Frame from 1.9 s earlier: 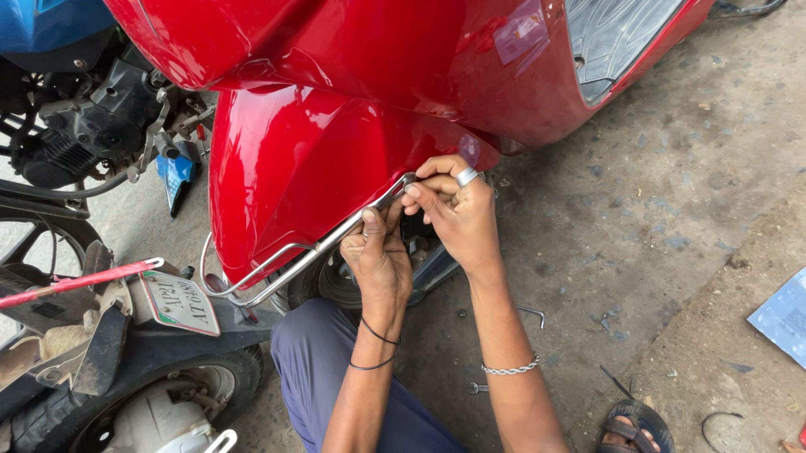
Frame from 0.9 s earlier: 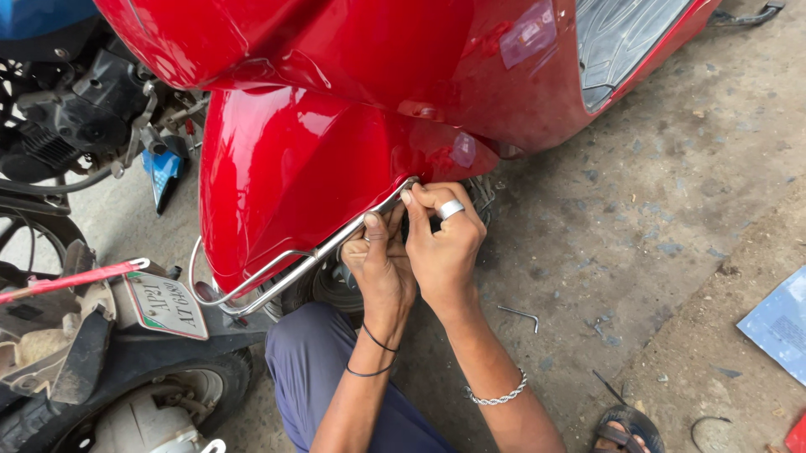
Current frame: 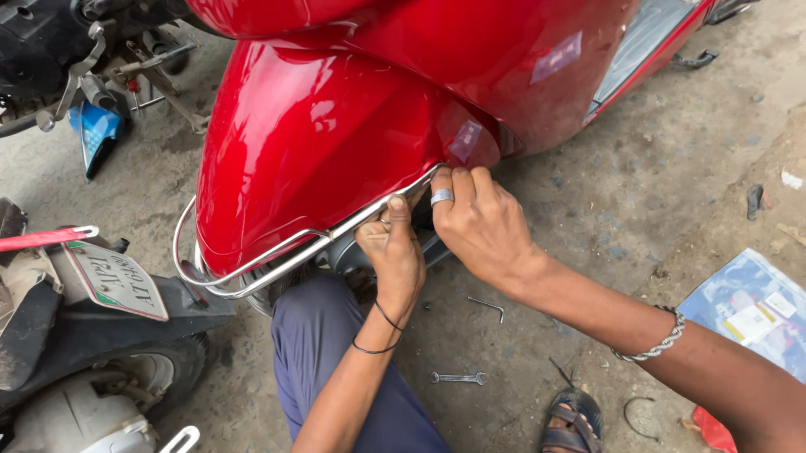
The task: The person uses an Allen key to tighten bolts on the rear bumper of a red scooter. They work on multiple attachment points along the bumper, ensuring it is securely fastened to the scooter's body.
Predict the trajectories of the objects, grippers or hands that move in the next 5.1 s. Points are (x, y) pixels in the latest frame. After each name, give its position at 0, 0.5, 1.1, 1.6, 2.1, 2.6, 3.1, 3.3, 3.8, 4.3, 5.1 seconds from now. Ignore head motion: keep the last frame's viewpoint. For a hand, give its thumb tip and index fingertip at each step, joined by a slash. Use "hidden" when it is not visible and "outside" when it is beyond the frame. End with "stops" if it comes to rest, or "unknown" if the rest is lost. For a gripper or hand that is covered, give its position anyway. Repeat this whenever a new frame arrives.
L-shaped metal Allen key: (487, 305) (487, 305) (487, 305) (487, 305) (487, 305) (487, 305) (487, 305) (487, 305) (487, 305) (478, 299) (465, 180)
chrome tubular bumper guard: (324, 240) (344, 245) (351, 246) (349, 243) (354, 247) (355, 243) (364, 244) (356, 242) stops
small metal bolt: hidden hidden (453, 174) (448, 174) (464, 175) (468, 169) (468, 164) (465, 165) (458, 169) stops
left hand: (399, 202)/(402, 187) (415, 200)/(418, 201) (426, 202)/(431, 217) (419, 198)/(441, 204) (425, 204)/(438, 245) (431, 199)/(459, 209) (461, 182)/(463, 176) (454, 182)/(450, 176) (452, 181)/(448, 184) (454, 178)/(450, 181) (452, 180)/(445, 176)
right hand: (453, 195)/(449, 172) (466, 186)/(454, 170) (456, 181)/(462, 188) (455, 173)/(469, 169) (465, 180)/(476, 185) (472, 173)/(482, 185) (477, 168)/(497, 176) (472, 169)/(491, 179) (486, 285)/(483, 281) (482, 305)/(484, 297) (486, 188)/(476, 170)

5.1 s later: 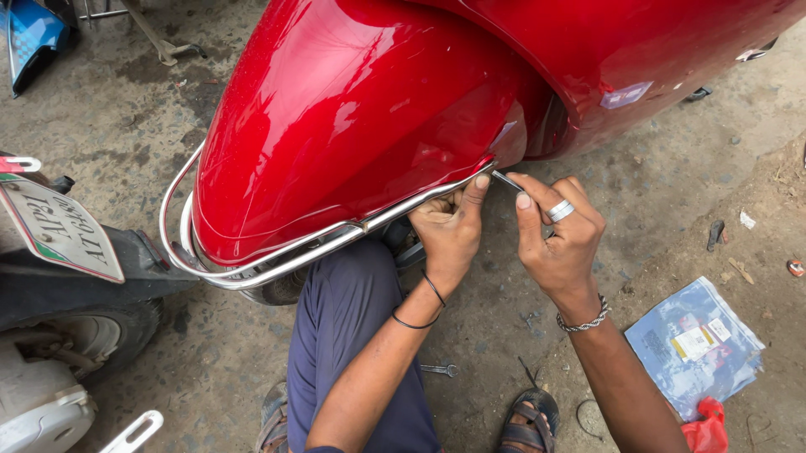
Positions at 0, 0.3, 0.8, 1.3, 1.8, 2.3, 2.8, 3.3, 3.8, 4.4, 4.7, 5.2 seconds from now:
L-shaped metal Allen key: (513, 184) (504, 184) (482, 169) (452, 144) (448, 131) (469, 148) (479, 175) (467, 175) (497, 173) (520, 195) (548, 209) (549, 211)
chrome tubular bumper guard: (363, 228) (365, 226) (365, 229) (367, 235) (369, 241) (380, 240) (385, 235) (401, 245) (397, 264) (407, 263) (406, 254) (410, 255)
small metal bolt: (492, 170) (491, 170) (491, 172) (495, 178) (500, 180) (506, 175) (511, 173) hidden hidden hidden hidden hidden
left hand: (484, 178)/(477, 172) (484, 177)/(476, 172) (486, 179)/(479, 184) (488, 189)/(485, 210) (481, 206)/(473, 238) (488, 199)/(491, 193) (502, 179)/(515, 201) (526, 184)/(537, 179) (531, 193)/(533, 183) (532, 186)/(530, 173) (527, 179)/(526, 168) (531, 175)/(524, 163)
right hand: (522, 193)/(516, 173) (517, 192)/(514, 169) (509, 203)/(505, 173) (495, 197)/(497, 183) (504, 192)/(493, 194) (525, 183)/(515, 195) (535, 181)/(526, 201) (537, 250)/(546, 199) (561, 235)/(566, 218) (593, 238)/(568, 244) (627, 247)/(607, 271) (637, 233)/(615, 288)

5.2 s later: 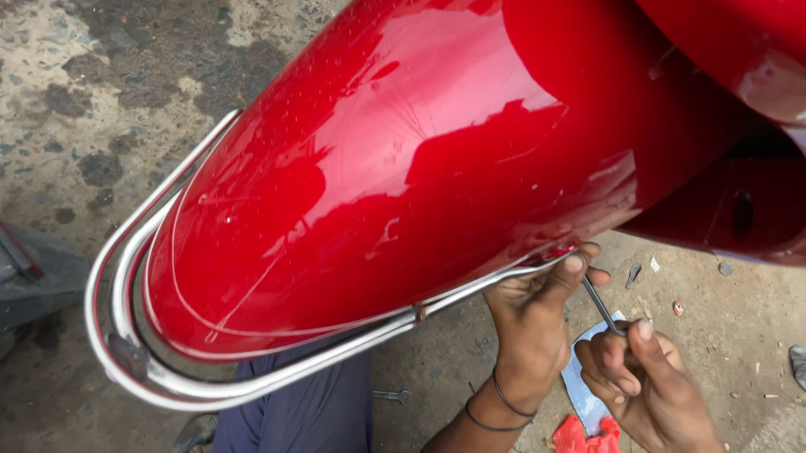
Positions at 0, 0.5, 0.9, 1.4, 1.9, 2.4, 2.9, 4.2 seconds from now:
L-shaped metal Allen key: (602, 308) (598, 304) (595, 303) (601, 297) (602, 293) (599, 292) (598, 288) (558, 242)
chrome tubular bumper guard: (418, 313) (417, 305) (416, 306) (423, 301) (423, 295) (424, 290) (421, 288) (394, 269)
left hand: (577, 255)/(571, 239) (578, 252)/(569, 235) (576, 256)/(567, 237) (581, 249)/(567, 229) (582, 241)/(560, 217) (583, 239)/(565, 217) (587, 238)/(560, 208) (496, 238)/(488, 219)
right hand: (645, 319)/(613, 367) (622, 300)/(626, 280) (586, 323)/(576, 307) (605, 314)/(582, 327) (618, 318)/(583, 322) (580, 320)/(622, 294) (614, 306)/(609, 299) (577, 253)/(549, 246)

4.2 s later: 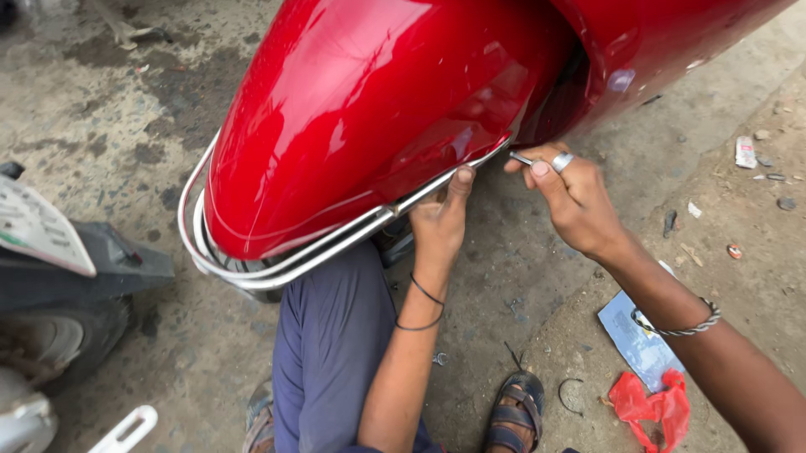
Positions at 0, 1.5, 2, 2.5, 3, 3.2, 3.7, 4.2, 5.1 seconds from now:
L-shaped metal Allen key: (524, 160) (504, 151) (508, 154) (504, 150) (505, 149) (499, 155) (483, 160) (478, 162) (640, 161)
small metal bolt: (509, 150) (499, 143) (501, 144) (500, 142) (497, 134) (497, 134) (497, 134) (497, 134) hidden
left hand: (469, 167)/(464, 157) (456, 162)/(458, 143) (457, 166)/(452, 156) (454, 166)/(447, 150) (313, 222)/(325, 172) (312, 200)/(330, 157) (295, 236)/(308, 156) (264, 234)/(259, 164) (190, 288)/(203, 276)
right hand: (539, 162)/(520, 168) (511, 149)/(510, 142) (502, 155)/(498, 153) (516, 158)/(494, 176) (523, 152)/(506, 177) (517, 154)/(501, 182) (500, 157)/(488, 187) (495, 159)/(484, 189) (585, 176)/(583, 160)

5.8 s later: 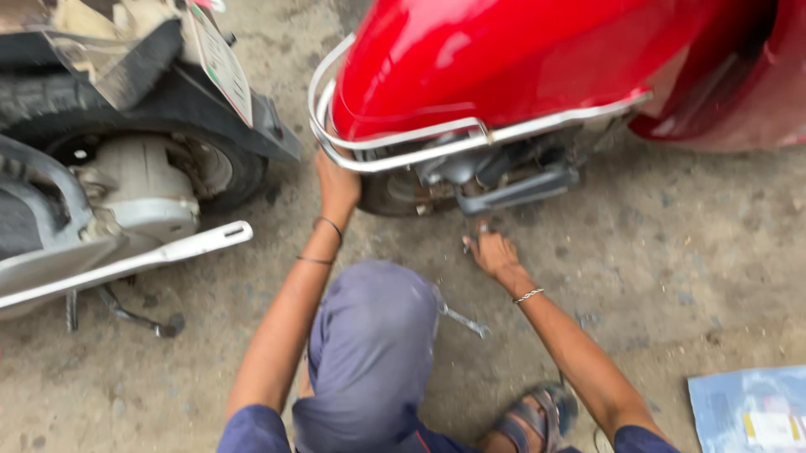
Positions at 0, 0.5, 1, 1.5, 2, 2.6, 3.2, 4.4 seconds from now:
L-shaped metal Allen key: (469, 248) (473, 250) (522, 285) hidden hidden hidden hidden hidden
left hand: (342, 127)/(345, 109) (366, 160)/(354, 138) (379, 230)/(365, 242) unknown
right hand: (460, 234)/(480, 217) (470, 249)/(466, 227) (524, 286)/(521, 287) unknown

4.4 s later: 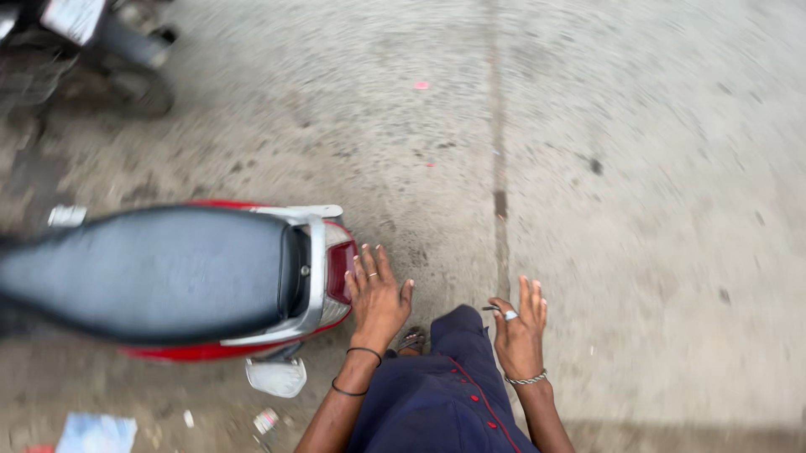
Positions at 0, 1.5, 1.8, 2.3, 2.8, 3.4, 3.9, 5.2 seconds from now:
L-shaped metal Allen key: (490, 308) (182, 21) (49, 10) outside outside outside outside hidden
left hand: (411, 281)/(377, 247) (138, 75)/(120, 94) (8, 82)/(3, 106) outside outside outside outside outside
right hand: (498, 312)/(493, 301) (178, 16)/(178, 23) (49, 5)/(48, 14) outside outside outside outside outside

